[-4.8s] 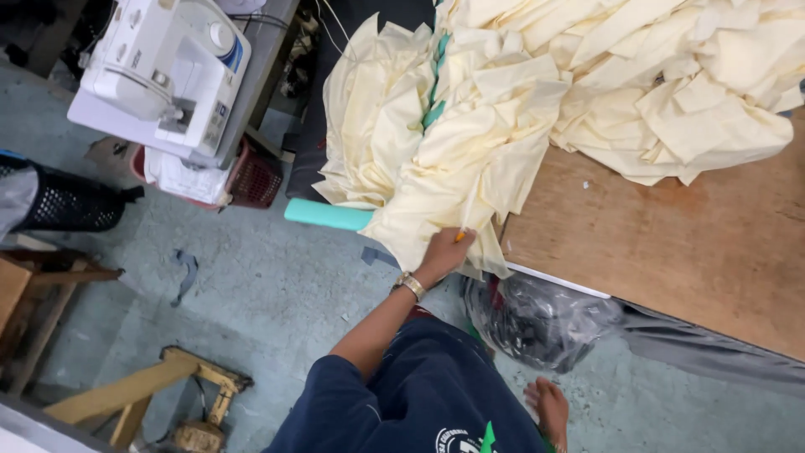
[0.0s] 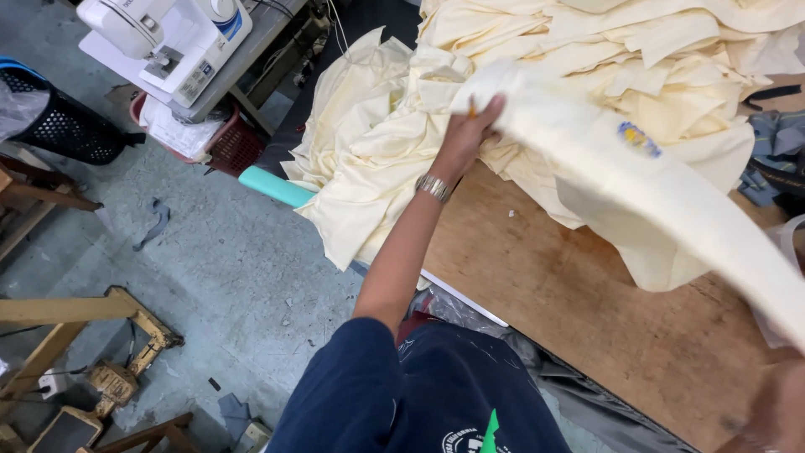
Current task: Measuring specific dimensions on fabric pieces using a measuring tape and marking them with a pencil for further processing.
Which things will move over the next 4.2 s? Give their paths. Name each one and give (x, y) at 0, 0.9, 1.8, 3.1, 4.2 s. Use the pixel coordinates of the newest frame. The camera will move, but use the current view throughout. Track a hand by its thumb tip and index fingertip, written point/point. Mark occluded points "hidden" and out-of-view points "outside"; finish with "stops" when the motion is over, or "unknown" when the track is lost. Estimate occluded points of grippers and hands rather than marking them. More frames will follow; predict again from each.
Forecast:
cream shirt with round blue and yellow logo: (642, 176) (570, 225) (587, 238) (580, 224) (580, 233)
yellow pencil: (473, 109) (411, 242) (441, 230) (451, 231) (503, 273)
green measuring tape: (491, 432) (491, 432) (491, 432) (491, 432) (563, 435)
left hand: (503, 99)/(492, 101) (426, 238)/(419, 251) (452, 251)/(436, 209) (463, 240)/(450, 208) (533, 306)/(524, 295)
right hand: (777, 348)/(799, 322) (640, 372)/(649, 369) (606, 353)/(625, 352) (635, 302)/(651, 305) (547, 409)/(545, 416)

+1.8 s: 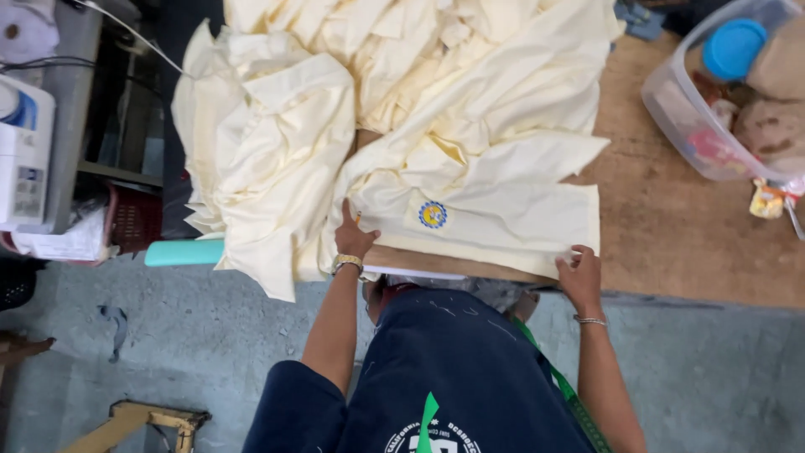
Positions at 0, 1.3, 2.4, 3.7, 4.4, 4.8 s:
yellow pencil: (358, 218) (366, 216) (414, 253) (464, 258) (475, 295) (507, 279)
green measuring tape: (560, 384) (560, 384) (545, 359) (563, 289) (500, 311) (507, 324)
left hand: (380, 233)/(343, 200) (382, 219)/(354, 194) (452, 275)/(446, 262) (491, 272)/(466, 279) (485, 295)/(470, 303) (491, 280)/(484, 301)
right hand: (558, 259)/(575, 249) (566, 197)/(582, 192) (524, 340)/(527, 344) (614, 296)/(607, 281) (478, 286)/(490, 299) (482, 278)/(477, 269)

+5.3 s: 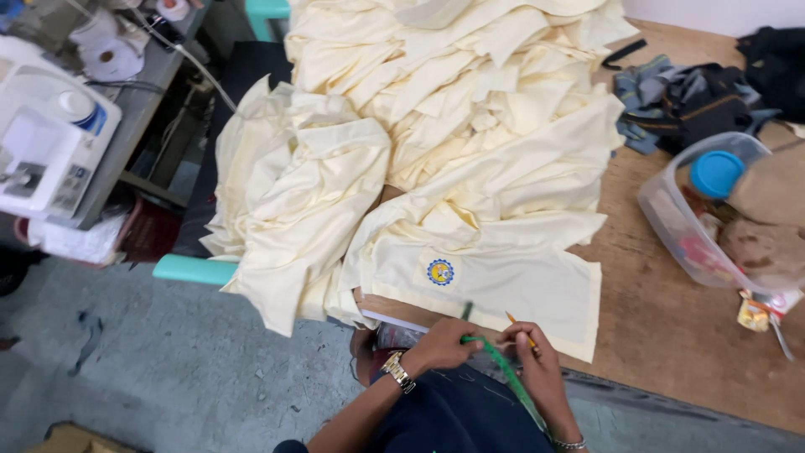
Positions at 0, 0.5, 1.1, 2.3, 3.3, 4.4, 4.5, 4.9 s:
yellow pencil: (521, 331) (534, 325) (509, 305) (499, 312) (379, 281) (366, 287) stops
green measuring tape: (501, 362) (488, 332) (445, 307) (438, 312) (400, 298) (462, 361) stops
left hand: (483, 343)/(470, 354) (450, 329)/(443, 334) (381, 290)/(375, 281) (413, 316)/(379, 292) (413, 319)/(382, 291) (408, 318)/(382, 293) stops
right hand: (519, 331)/(505, 337) (526, 331)/(521, 333) (497, 317)/(498, 313) (487, 321)/(488, 318) (378, 278)/(377, 281) (362, 287)/(362, 289) (361, 286)/(362, 287) (364, 289)/(369, 288)

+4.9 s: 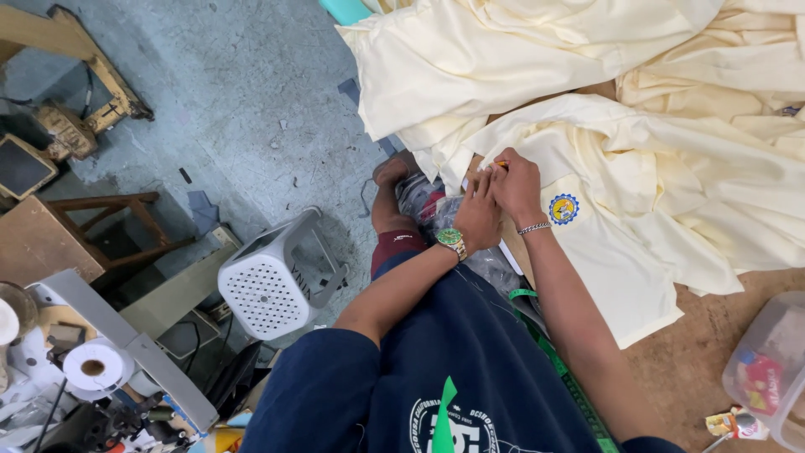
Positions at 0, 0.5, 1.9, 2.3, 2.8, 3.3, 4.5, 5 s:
yellow pencil: (499, 164) (549, 192) (502, 169) (517, 177) (533, 221) (523, 214) (522, 221) (524, 208)
green measuring tape: (522, 297) (516, 202) (543, 240) (553, 255) (520, 206) (551, 250) (542, 246) (550, 255)
left hand: (504, 224)/(502, 187) (501, 227)/(505, 182) (502, 234)/(502, 193) (497, 233)/(505, 189) (497, 236)/(513, 195) (494, 207)/(508, 197) (503, 191)/(503, 193) (505, 192)/(504, 194)
right hand: (494, 164)/(498, 167) (546, 185)/(535, 183) (493, 165)/(495, 169) (507, 175)/(500, 168) (525, 220)/(532, 204) (518, 208)/(523, 197) (516, 215)/(518, 204) (522, 205)/(523, 205)

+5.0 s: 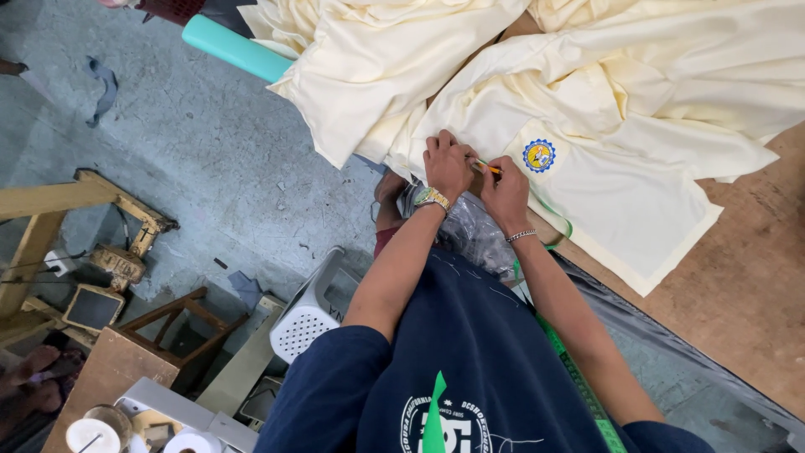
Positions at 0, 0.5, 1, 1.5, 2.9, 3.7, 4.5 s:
yellow pencil: (489, 167) (486, 167) (555, 224) (545, 208) (500, 175) hidden hidden
green measuring tape: (541, 201) (544, 204) (524, 187) (518, 190) (545, 208) stops
left hand: (471, 160)/(472, 163) (472, 159)/(473, 161) (471, 169)/(476, 160) (490, 209)/(501, 180) (474, 164)/(477, 164) stops
right hand: (486, 165)/(487, 165) (483, 169)/(485, 169) (540, 223)/(533, 213) (539, 203)/(533, 190) (491, 184)/(493, 171) (497, 178)/(496, 170) (500, 180)/(499, 171)

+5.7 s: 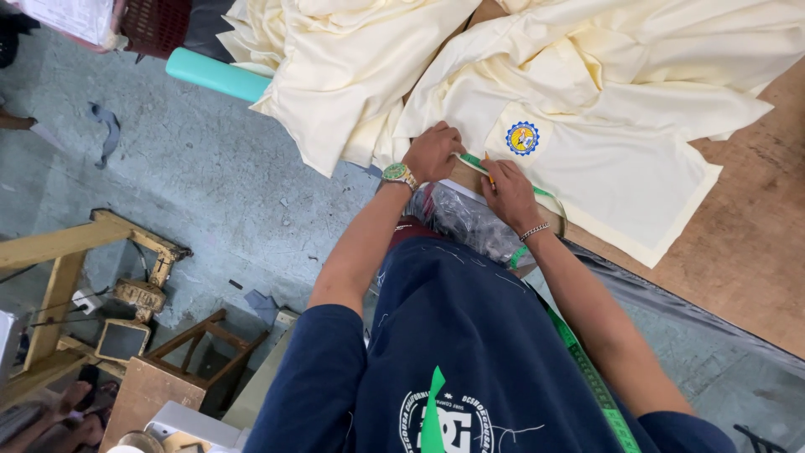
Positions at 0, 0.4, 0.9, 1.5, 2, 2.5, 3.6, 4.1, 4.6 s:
yellow pencil: (491, 181) (490, 175) (492, 174) (531, 196) (533, 194) (534, 194) (524, 191) (514, 189) (514, 182)
green measuring tape: (538, 190) (539, 190) (538, 189) (514, 180) (516, 181) (514, 180) (551, 198) (543, 194) (551, 206)
left hand: (455, 158)/(460, 155) (451, 162)/(460, 159) (449, 162)/(461, 160) (451, 185)/(462, 177) (478, 180)/(486, 178) (490, 177)/(496, 176) (499, 175)/(498, 174) stops
right hand: (484, 177)/(481, 163) (487, 181)/(482, 165) (488, 184)/(484, 165) (524, 201)/(525, 181) (523, 196)/(530, 179) (522, 195)/(530, 179) (518, 186)/(514, 178) (510, 186)/(511, 184) (508, 179)/(511, 182)

